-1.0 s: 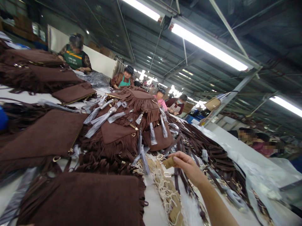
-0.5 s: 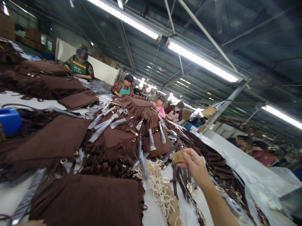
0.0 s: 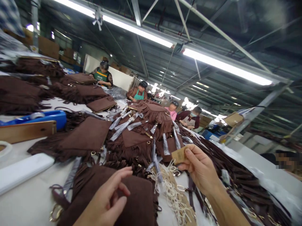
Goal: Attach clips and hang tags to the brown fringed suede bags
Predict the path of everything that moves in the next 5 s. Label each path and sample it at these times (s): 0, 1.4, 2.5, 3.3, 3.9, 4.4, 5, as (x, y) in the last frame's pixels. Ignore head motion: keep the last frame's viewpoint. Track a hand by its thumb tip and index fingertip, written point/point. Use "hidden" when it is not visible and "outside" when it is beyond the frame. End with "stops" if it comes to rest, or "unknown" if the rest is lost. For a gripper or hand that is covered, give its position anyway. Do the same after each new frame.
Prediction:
brown paper hang tag with white string: (179, 156) (83, 225) (66, 214) (63, 218) (69, 210) (71, 215) (74, 220)
brown fringed suede bag: (116, 198) (116, 198) (108, 189) (109, 191) (110, 191) stops
left hand: (120, 198)/(129, 173) outside (49, 218)/outside outside outside (64, 219)/outside outside/(64, 220)
right hand: (184, 150)/(184, 151) (88, 222)/outside (87, 199)/(79, 211) (82, 206)/(72, 218) (87, 200)/(80, 211) (84, 200)/(83, 210) (77, 209)/(72, 219)

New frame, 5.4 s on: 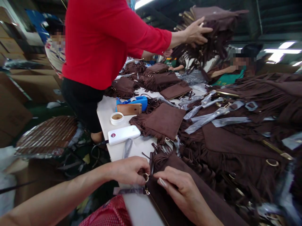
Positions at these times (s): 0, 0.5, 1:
brown paper hang tag with white string: (162, 182) (155, 178) (150, 179)
right hand: (159, 178)/(154, 184) (161, 178)/(163, 189) (158, 179)/(160, 188)

